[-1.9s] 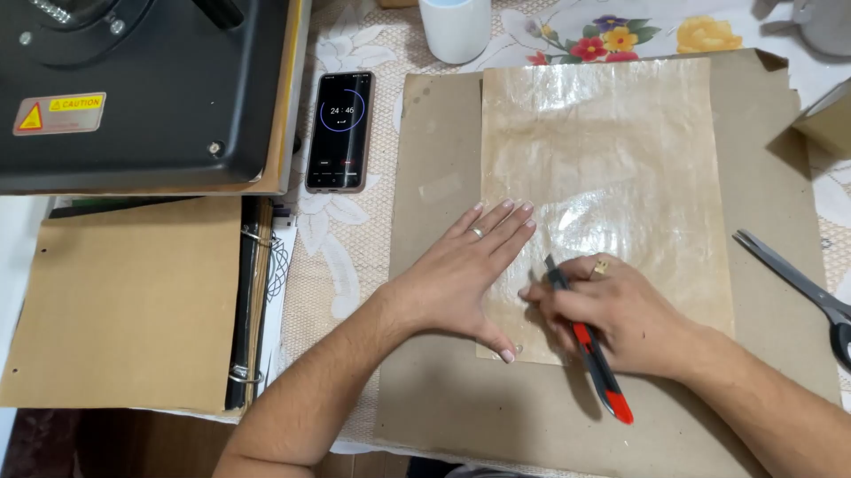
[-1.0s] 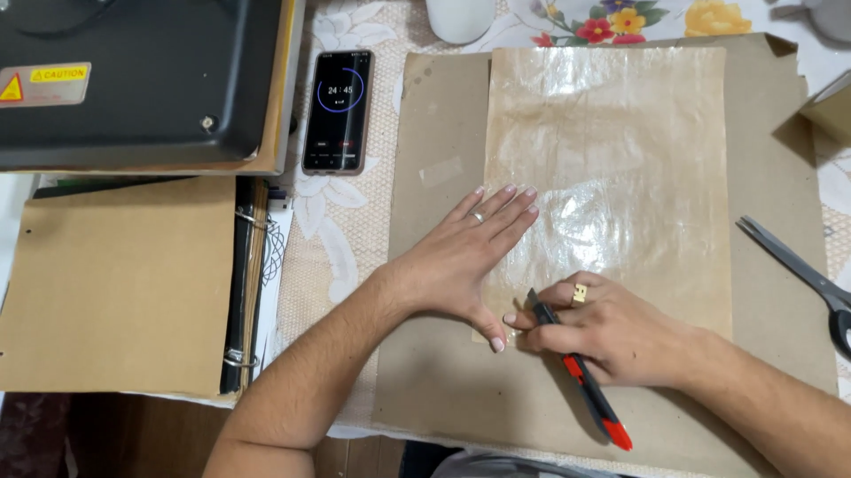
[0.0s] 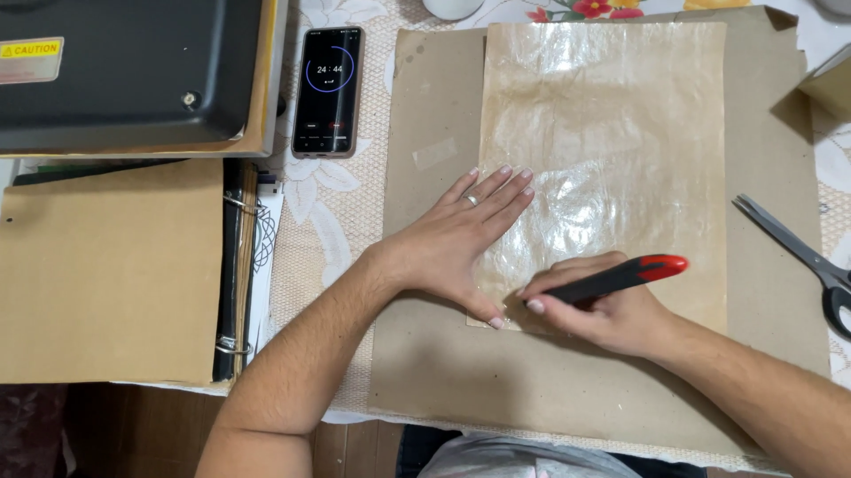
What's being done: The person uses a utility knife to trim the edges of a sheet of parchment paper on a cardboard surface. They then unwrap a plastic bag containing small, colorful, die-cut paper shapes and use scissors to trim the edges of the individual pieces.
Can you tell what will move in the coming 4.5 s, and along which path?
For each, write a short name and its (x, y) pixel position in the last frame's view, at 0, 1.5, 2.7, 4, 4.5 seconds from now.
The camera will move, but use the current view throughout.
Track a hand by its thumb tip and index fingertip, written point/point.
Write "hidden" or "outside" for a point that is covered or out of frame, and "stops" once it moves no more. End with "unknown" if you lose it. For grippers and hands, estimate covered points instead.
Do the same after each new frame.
black and red utility knife: (606, 281) (637, 323) (636, 341) (591, 249) (607, 338)
left hand: (499, 331)/(532, 193) (536, 320)/(548, 208) (526, 325)/(486, 289) (520, 316)/(522, 175) (518, 317)/(522, 170)
right hand: (529, 301)/(520, 300) (562, 287)/(574, 284) (556, 308)/(577, 310) (549, 224)/(548, 223) (580, 308)/(570, 302)

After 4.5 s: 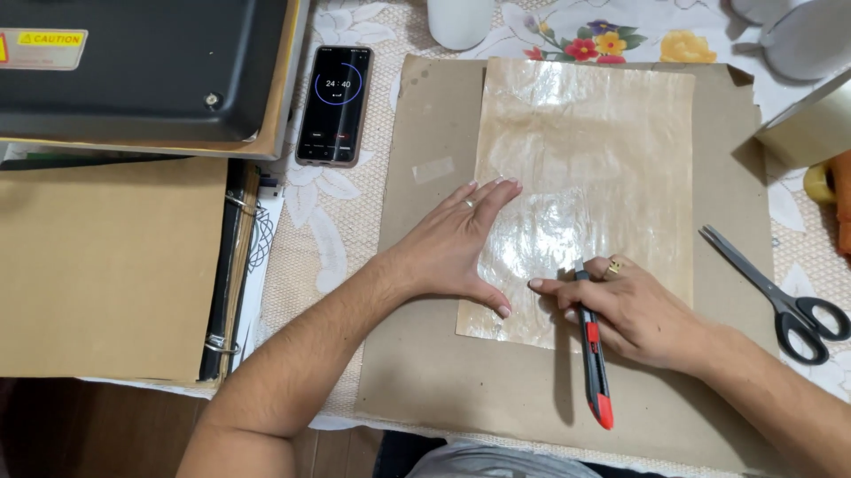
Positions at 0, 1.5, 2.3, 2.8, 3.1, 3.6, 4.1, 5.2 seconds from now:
black and red utility knife: (592, 345) (596, 392) (569, 424) (553, 358) (557, 423) (555, 411) (569, 422) (623, 438)
glossy brown paper sheet: (582, 206) (582, 206) (582, 206) (582, 206) (582, 206) (582, 206) (582, 206) (561, 221)
left hand: (509, 324)/(518, 187) (513, 327)/(524, 195) (504, 247)/(519, 184) (507, 250)/(520, 190) (508, 248)/(520, 190) (507, 249)/(519, 194) (504, 250)/(519, 195) (490, 226)/(483, 224)
right hand: (568, 316)/(558, 311) (569, 372)/(553, 356) (535, 389)/(512, 391) (536, 342)/(520, 328) (539, 420)/(509, 402) (530, 383)/(521, 376) (534, 385)/(542, 402) (568, 417)/(570, 413)

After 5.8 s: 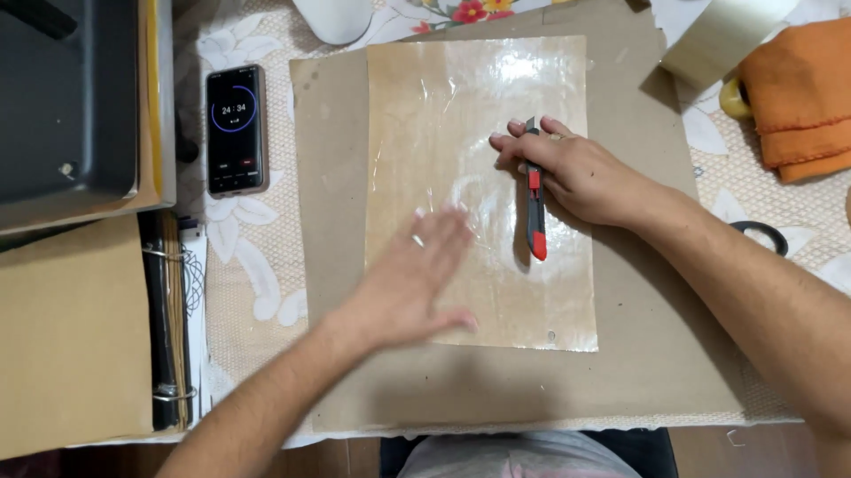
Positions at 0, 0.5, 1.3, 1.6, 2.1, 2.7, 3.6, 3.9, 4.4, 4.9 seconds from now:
black and red utility knife: (533, 190) (530, 188) (520, 313) (684, 204) (754, 228) (637, 217) (642, 84) (618, 90) stops
glossy brown paper sheet: (479, 193) (477, 195) (442, 257) (449, 202) (481, 231) (450, 258) stops
left hand: (479, 325)/(472, 233) outside/(585, 459) (326, 277)/(293, 238) (288, 248)/(255, 196) (254, 218)/(221, 152) (305, 229)/(247, 165) (546, 224)/(566, 174) stops
right hand: (520, 169)/(503, 168) (535, 167)/(506, 164) (515, 292)/(502, 255) (630, 178)/(688, 156) (664, 166)/(721, 172) (614, 191)/(640, 181) (575, 107)/(575, 125) (560, 119)/(557, 144) stops

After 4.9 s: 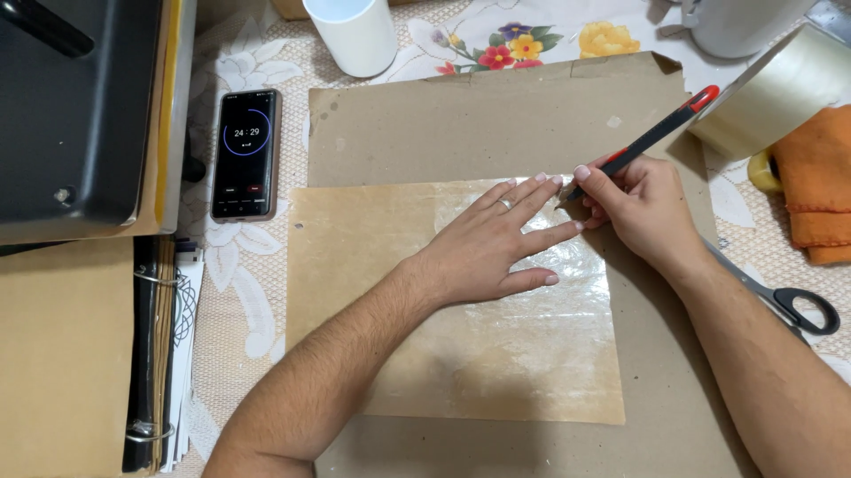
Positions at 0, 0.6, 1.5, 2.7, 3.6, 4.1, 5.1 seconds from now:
black and red utility knife: (641, 143) (615, 202) (606, 212) (597, 214) (635, 259) (686, 242) (693, 282)
left hand: (555, 279)/(581, 225) (551, 270)/(558, 192) (558, 274)/(551, 192) (556, 278)/(549, 196) (555, 297)/(556, 186) (556, 292)/(561, 204) (551, 292)/(560, 202)
right hand: (578, 168)/(575, 193) (566, 191)/(585, 159) (563, 212)/(569, 171) (562, 202)/(575, 166) (595, 262)/(598, 219) (606, 248)/(592, 237) (617, 275)/(611, 267)

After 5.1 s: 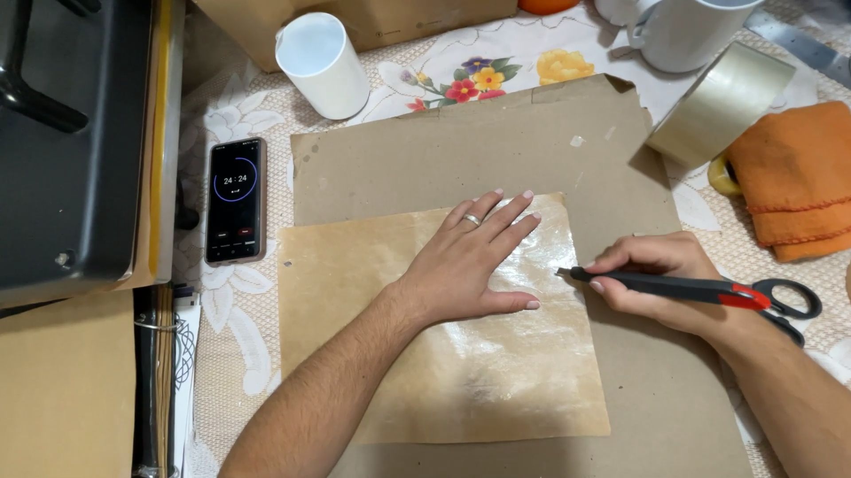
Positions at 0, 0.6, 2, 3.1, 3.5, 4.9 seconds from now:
black and red utility knife: (668, 285) (659, 293) (646, 312) (646, 337) (582, 349) (605, 375)
left hand: (535, 305)/(535, 219) (535, 306)/(534, 218) (531, 330)/(537, 219) (532, 330)/(536, 219) (531, 330)/(535, 217) (525, 332)/(530, 212)
right hand: (596, 284)/(589, 277) (586, 290)/(585, 286) (573, 290)/(557, 262) (567, 307)/(569, 295) (567, 318)/(543, 286) (605, 351)/(576, 337)

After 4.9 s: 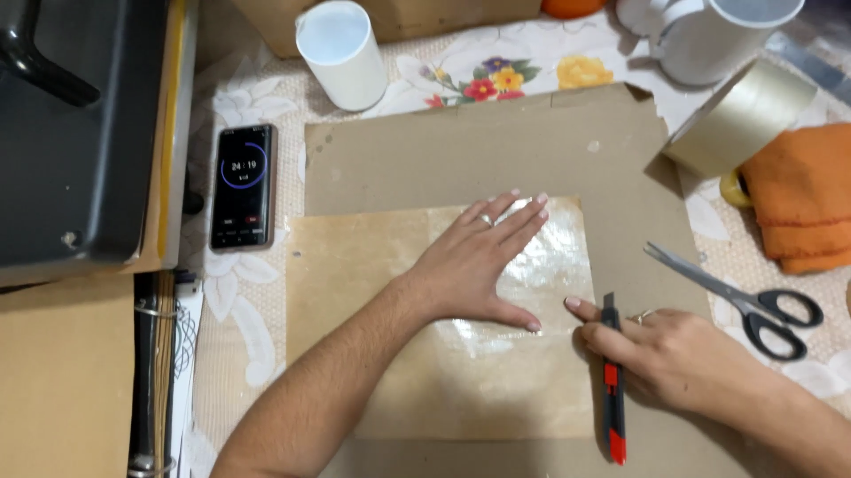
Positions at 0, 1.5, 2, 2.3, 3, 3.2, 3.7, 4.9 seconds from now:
black and red utility knife: (613, 378) hidden hidden hidden (638, 273) (684, 257) (582, 398) (770, 268)
glossy brown paper sheet: (441, 319) (519, 258) (527, 289) (514, 305) (458, 328) (491, 321) (503, 354) (503, 354)
left hand: (536, 333)/(546, 214) (274, 340)/(276, 319) (268, 381)/(262, 377) (264, 367)/(266, 357) (300, 359)/(305, 354) (332, 352)/(334, 340) (555, 396)/(548, 349) (358, 357)/(361, 323)
right hand: (613, 355)/(586, 340) (749, 266)/(734, 254) (767, 282)/(757, 264) (725, 279)/(722, 268) (645, 297)/(643, 258) (685, 279)/(691, 243) (590, 421)/(573, 364) (774, 296)/(790, 255)

